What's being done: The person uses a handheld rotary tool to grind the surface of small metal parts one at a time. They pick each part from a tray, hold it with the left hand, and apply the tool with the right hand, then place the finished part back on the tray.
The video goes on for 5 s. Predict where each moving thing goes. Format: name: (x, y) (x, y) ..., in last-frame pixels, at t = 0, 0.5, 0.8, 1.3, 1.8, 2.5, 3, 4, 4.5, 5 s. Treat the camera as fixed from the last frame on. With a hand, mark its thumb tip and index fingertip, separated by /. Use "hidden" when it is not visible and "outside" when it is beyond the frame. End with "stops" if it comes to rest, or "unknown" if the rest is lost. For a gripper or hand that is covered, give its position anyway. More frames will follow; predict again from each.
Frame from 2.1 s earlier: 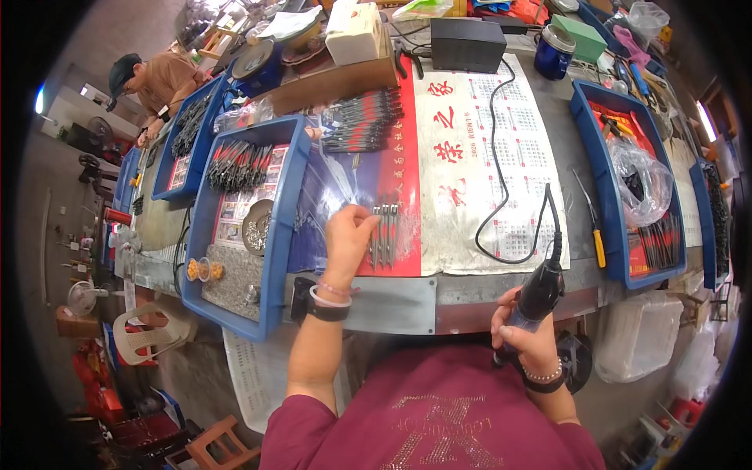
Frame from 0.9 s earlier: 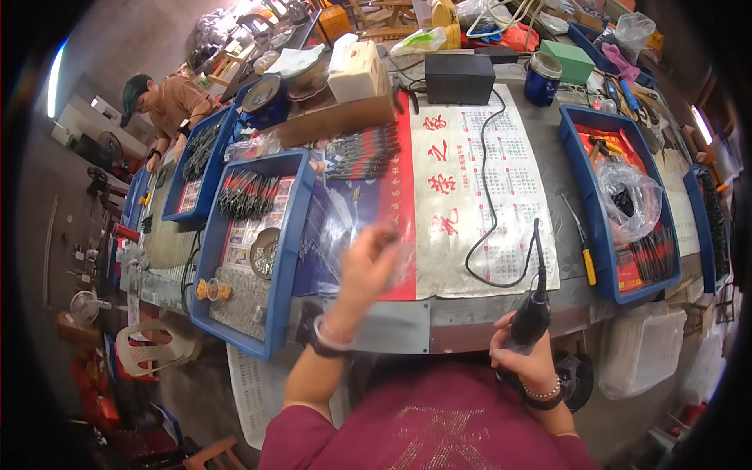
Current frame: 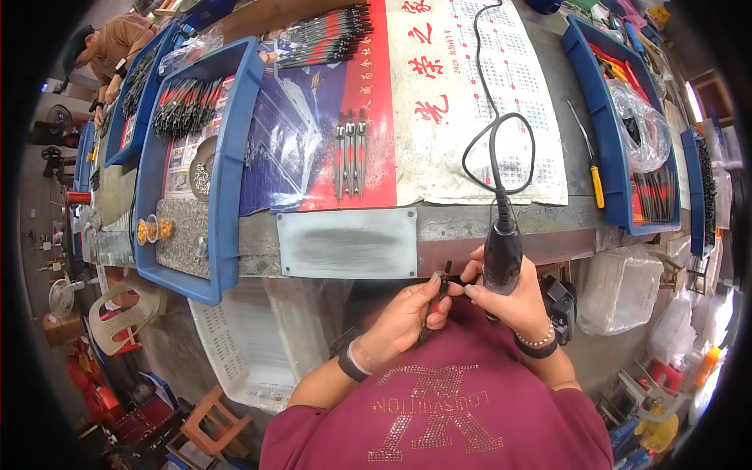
black and blue corded rotary tool: (502, 261) (467, 257) (478, 250) (496, 287) (494, 287) (506, 365) (492, 355) (493, 343) (512, 348) (508, 349)
grey and red metal drawing compass: (436, 301) (435, 299) (437, 298) (441, 294) (445, 291) (451, 287) stops
left hand: (433, 275)/(456, 286) (431, 277)/(445, 298) (433, 277)/(444, 302) (434, 276)/(455, 298) (442, 278)/(464, 290) (455, 289)/(471, 289) (456, 289)/(470, 289) (458, 289)/(464, 304) (457, 290)/(468, 296) (456, 293)/(468, 298)
right hand: (466, 290)/(475, 254) (451, 281)/(459, 251) (453, 280)/(460, 253) (462, 311)/(468, 270) (464, 317)/(466, 279) (461, 381)/(493, 333) (447, 367)/(472, 321) (445, 355)/(467, 306) (462, 364)/(495, 312) (456, 359)/(482, 314)

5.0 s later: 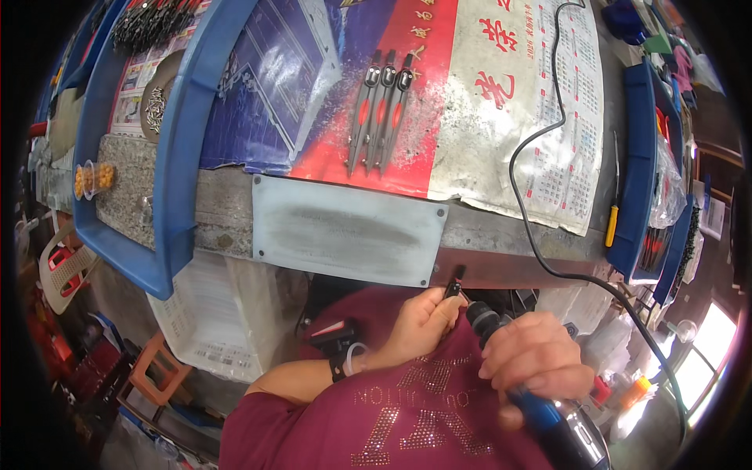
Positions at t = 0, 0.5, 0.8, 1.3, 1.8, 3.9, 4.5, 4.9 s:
black and blue corded rotary tool: (548, 417) (556, 407) (573, 397) (501, 251) (499, 252) (579, 268) stops
grey and red metal drawing compass: (450, 291) (451, 293) (449, 289) (458, 333) (467, 343) (345, 118) (349, 111) (349, 111)
left hand: (456, 299)/(465, 306) (458, 298)/(466, 305) (453, 290)/(466, 301) (447, 302)/(469, 326) (454, 310)/(471, 338) (348, 88)/(336, 86) (351, 15)/(347, 4) (362, 9)/outside
right hand: (485, 411)/(531, 381) (491, 404)/(533, 372) (507, 407)/(561, 359) (480, 312)/(452, 268) (488, 315)/(454, 268) (547, 299)/(544, 253) (546, 293)/(542, 252) (548, 293)/(545, 257)

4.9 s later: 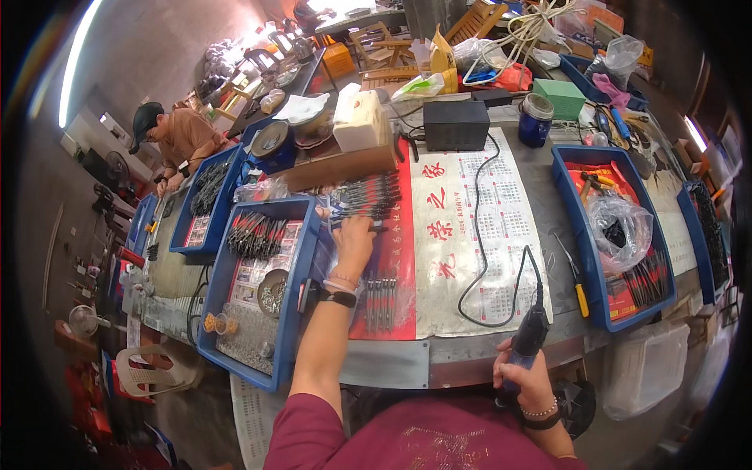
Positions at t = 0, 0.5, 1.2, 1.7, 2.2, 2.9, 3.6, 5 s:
black and blue corded rotary tool: (526, 341) (516, 351) (499, 383) (479, 393) (477, 372) (472, 361) (514, 371) (453, 414)
grey and red metal drawing compass: (367, 228) (416, 333) (447, 402) (445, 398) (448, 394) (444, 395) (450, 394) (457, 395)
left hand: (372, 236)/(371, 224) (426, 336)/(426, 322) (445, 384)/(461, 396) (441, 384)/(457, 398) (445, 387)/(460, 400) (442, 385)/(456, 400) (451, 396)/(465, 395) (459, 399)/(470, 402)
right hand: (501, 368)/(502, 348) (488, 380)/(490, 357) (471, 404)/(479, 378) (457, 413)/(462, 390) (459, 391)/(465, 368) (454, 388)/(457, 363) (473, 393)/(489, 355) (430, 428)/(445, 396)

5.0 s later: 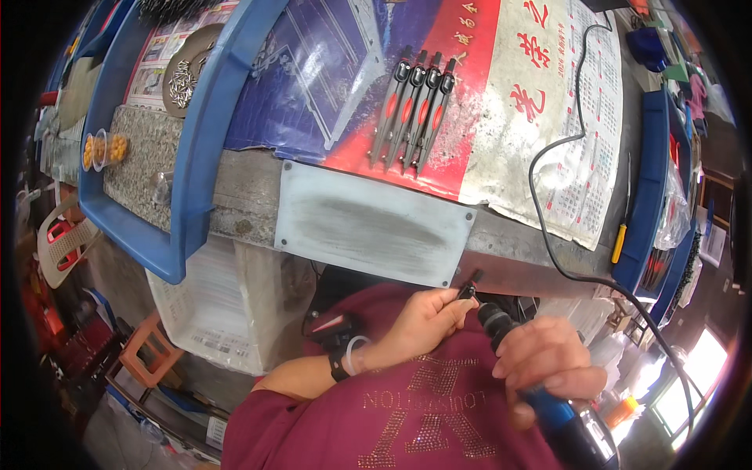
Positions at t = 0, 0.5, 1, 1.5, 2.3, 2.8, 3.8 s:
black and blue corded rotary tool: (558, 416) (551, 415) (561, 425) (561, 421) (560, 410) (613, 352) (594, 284)
grey and red metal drawing compass: (463, 295) (462, 297) (462, 293) (461, 293) (460, 296) (444, 310) (514, 315)
left hand: (468, 305)/(476, 310) (471, 301)/(461, 322) (467, 300)/(475, 307) (466, 301)/(477, 304) (467, 307)/(475, 310) (458, 288)/(474, 306) (501, 317)/(514, 298)
right hand: (493, 409)/(552, 380) (485, 404)/(534, 378) (503, 421)/(569, 392) (497, 414)/(559, 387) (495, 404)/(540, 375) (565, 359)/(601, 297) (569, 319)/(545, 278)

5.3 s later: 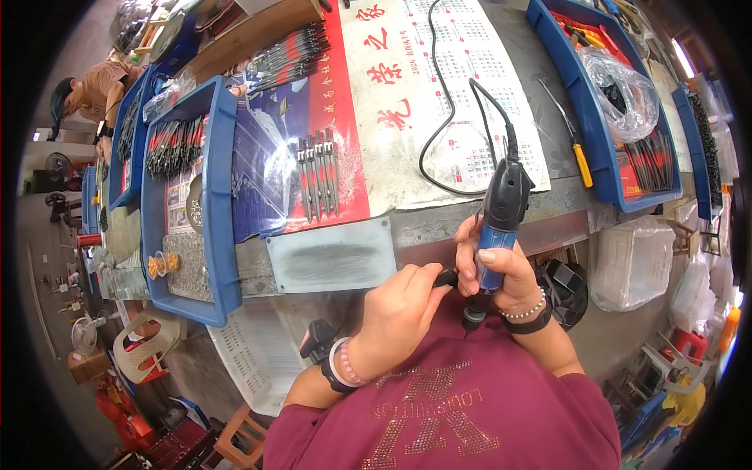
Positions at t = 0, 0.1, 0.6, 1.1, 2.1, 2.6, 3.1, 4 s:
black and blue corded rotary tool: (499, 223) (497, 225) (522, 210) (507, 214) (439, 257) (443, 248) (467, 252) (505, 221)
grey and red metal drawing compass: (443, 278) (442, 279) (387, 274) (349, 258) (287, 172) hidden hidden (295, 185)
left hand: (442, 290)/(439, 269) (441, 292)/(438, 271) (379, 242)/(411, 247) (343, 236)/(367, 220) (278, 169)/(276, 165) (258, 160)/(263, 160) (273, 166)/(277, 170) (288, 150)/(284, 141)
right hand: (487, 255)/(462, 234) (484, 255)/(460, 234) (502, 237)/(485, 209) (488, 244)/(472, 219) (426, 302)/(425, 279) (433, 298)/(422, 264) (455, 301)/(442, 265) (479, 264)/(469, 230)

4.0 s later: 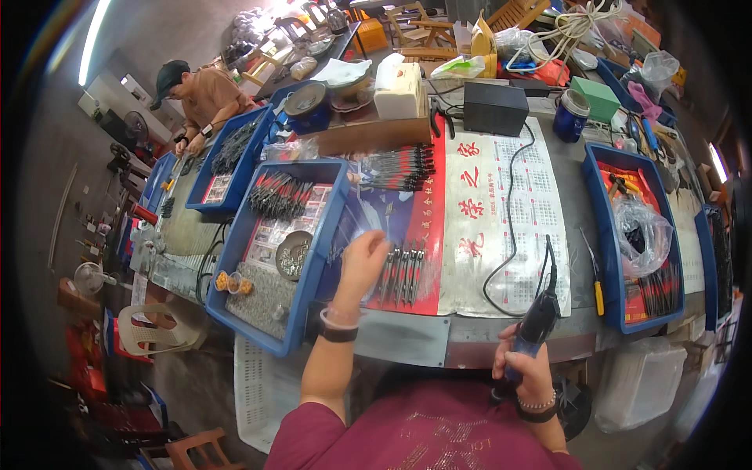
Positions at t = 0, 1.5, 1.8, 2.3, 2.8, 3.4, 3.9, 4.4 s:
black and blue corded rotary tool: (531, 331) (529, 347) (509, 352) (495, 340) (494, 354) (514, 369) (492, 416) (477, 405)
left hand: (385, 244)/(382, 235) (459, 377)/(469, 380) (454, 360)/(470, 375) (454, 362)/(468, 376) (452, 364)/(467, 376) (461, 370)/(476, 379) (470, 377)/(480, 376) (471, 375)/(475, 385)
right hand: (508, 358)/(505, 335) (499, 368)/(505, 346) (481, 375)/(488, 353) (473, 365)/(478, 343) (472, 374)/(478, 349) (478, 389)/(488, 361) (465, 432)/(493, 396) (452, 420)/(473, 386)

